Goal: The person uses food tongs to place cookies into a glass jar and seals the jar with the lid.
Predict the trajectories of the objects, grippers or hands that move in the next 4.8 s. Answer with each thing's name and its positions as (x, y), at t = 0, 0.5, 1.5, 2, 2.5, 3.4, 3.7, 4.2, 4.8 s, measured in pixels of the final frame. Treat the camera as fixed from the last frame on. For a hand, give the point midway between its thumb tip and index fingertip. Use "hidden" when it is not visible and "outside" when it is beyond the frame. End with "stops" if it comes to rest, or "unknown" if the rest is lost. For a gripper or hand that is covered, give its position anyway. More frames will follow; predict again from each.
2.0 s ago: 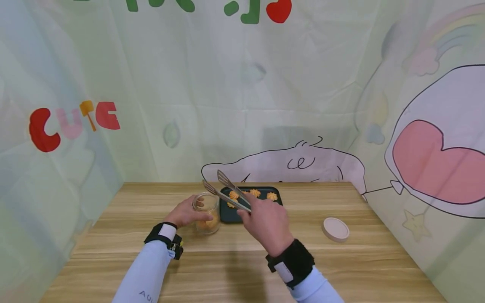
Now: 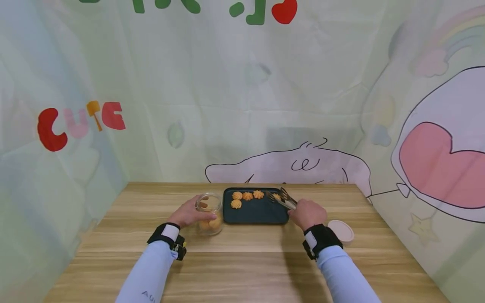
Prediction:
metal food tongs: (286, 200) (286, 201) (284, 209) (286, 212) (286, 213) (278, 202) (273, 199) (255, 193) (239, 194)
orange swirl cookie: (277, 197) (277, 197) (275, 201) (275, 203) (274, 203) (266, 193) (260, 189) (240, 182) (222, 185)
right hand: (299, 217) (298, 216) (296, 221) (297, 223) (297, 223) (291, 213) (286, 210) (270, 204) (254, 206)

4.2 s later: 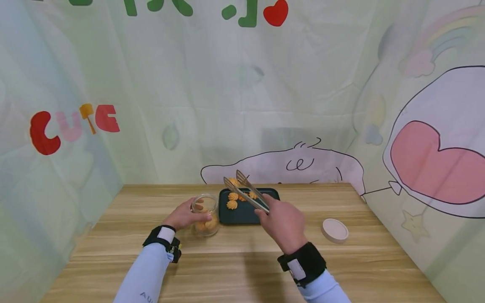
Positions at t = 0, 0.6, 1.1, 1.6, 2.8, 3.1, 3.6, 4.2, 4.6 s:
metal food tongs: (250, 194) (233, 194) (224, 202) (230, 196) (243, 199) (246, 201) (245, 210) (243, 212) (245, 214)
orange swirl cookie: (234, 183) (216, 185) (206, 192) hidden hidden hidden hidden hidden hidden
right hand: (265, 203) (249, 206) (239, 211) (244, 206) (258, 208) (260, 211) (258, 221) stops

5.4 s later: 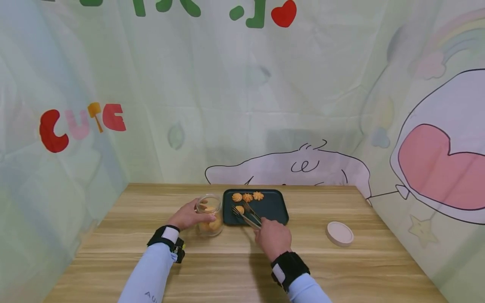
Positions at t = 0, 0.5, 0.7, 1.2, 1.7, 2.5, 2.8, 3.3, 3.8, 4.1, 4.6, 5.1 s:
metal food tongs: (251, 217) (253, 217) (254, 215) (253, 207) (251, 200) (235, 198) (231, 201) (233, 200) (240, 197) (246, 197) (256, 198) (265, 199)
orange swirl cookie: (239, 210) (241, 209) (241, 207) (241, 198) (238, 191) (219, 187) (213, 190) (209, 206) stops
right hand: (264, 228) (266, 225) (266, 224) (267, 216) (265, 211) (250, 209) (246, 212) (248, 209) (255, 208) (262, 207) (270, 208) (279, 209)

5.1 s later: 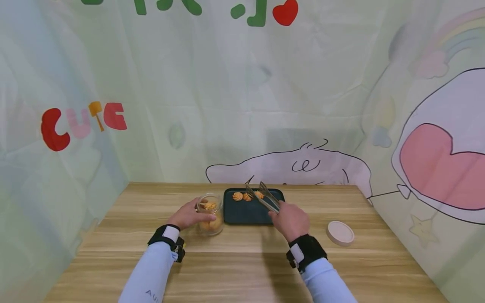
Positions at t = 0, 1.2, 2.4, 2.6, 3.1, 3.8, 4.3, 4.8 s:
metal food tongs: (266, 199) (268, 199) (270, 205) (271, 207) (272, 208) (272, 203) (268, 198) (259, 193)
orange swirl cookie: (259, 195) (259, 195) (262, 199) (263, 199) (264, 201) (263, 197) (258, 189) (248, 183)
right hand: (280, 209) (281, 213) (283, 219) (284, 220) (286, 221) (285, 215) (282, 209) (274, 204)

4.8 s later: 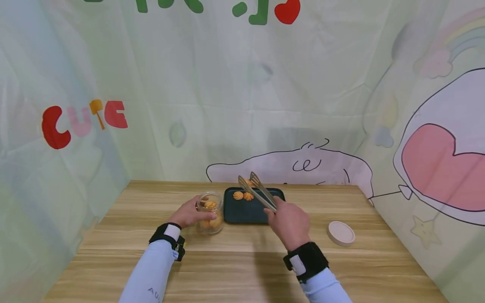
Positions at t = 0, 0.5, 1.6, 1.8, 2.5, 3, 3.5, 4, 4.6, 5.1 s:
metal food tongs: (260, 193) (248, 191) (226, 202) (229, 198) (244, 191) (253, 192) (260, 195) (263, 198) stops
orange swirl cookie: (249, 183) (234, 180) (207, 204) stops
right hand: (274, 204) (264, 204) (244, 213) (246, 211) (260, 202) (268, 202) (275, 208) (276, 212) stops

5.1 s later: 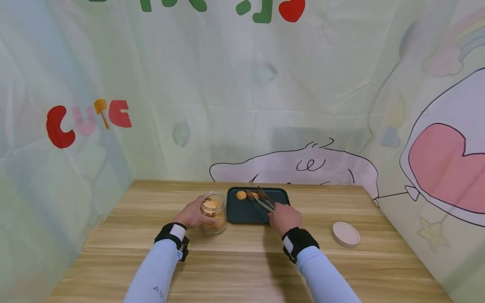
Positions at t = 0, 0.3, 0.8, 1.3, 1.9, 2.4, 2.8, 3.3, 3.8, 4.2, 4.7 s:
metal food tongs: (263, 200) (266, 205) (267, 209) (268, 205) (259, 197) (243, 196) (237, 202) (244, 196) (252, 194) (256, 194) (256, 199)
orange swirl cookie: (254, 196) (257, 199) (259, 201) (259, 197) (247, 186) (226, 184) (218, 191) (215, 205) stops
right hand: (278, 212) (280, 216) (282, 223) (282, 217) (274, 209) (261, 209) (255, 214) (261, 209) (268, 205) (271, 205) (270, 212)

